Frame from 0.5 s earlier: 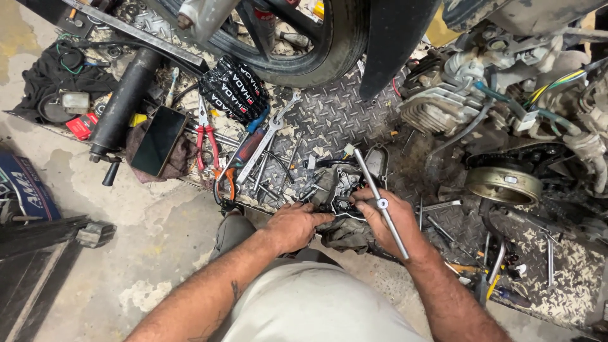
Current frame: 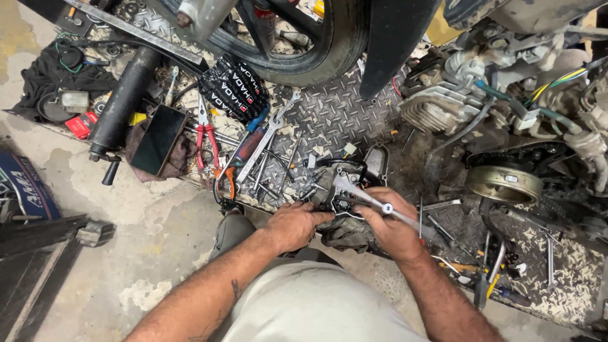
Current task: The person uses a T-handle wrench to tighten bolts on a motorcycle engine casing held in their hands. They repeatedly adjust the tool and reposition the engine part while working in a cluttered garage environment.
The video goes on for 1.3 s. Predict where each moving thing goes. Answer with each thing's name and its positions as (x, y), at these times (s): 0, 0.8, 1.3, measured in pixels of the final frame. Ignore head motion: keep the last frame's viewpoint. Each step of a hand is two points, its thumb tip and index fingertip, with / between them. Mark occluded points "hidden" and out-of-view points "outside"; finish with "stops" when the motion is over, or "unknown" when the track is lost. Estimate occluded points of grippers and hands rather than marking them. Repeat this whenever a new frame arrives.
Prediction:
silver T-handle wrench: (387, 208) (372, 199) (369, 203)
right hand: (356, 205)/(364, 202) (346, 198)/(353, 190) (340, 206)/(350, 198)

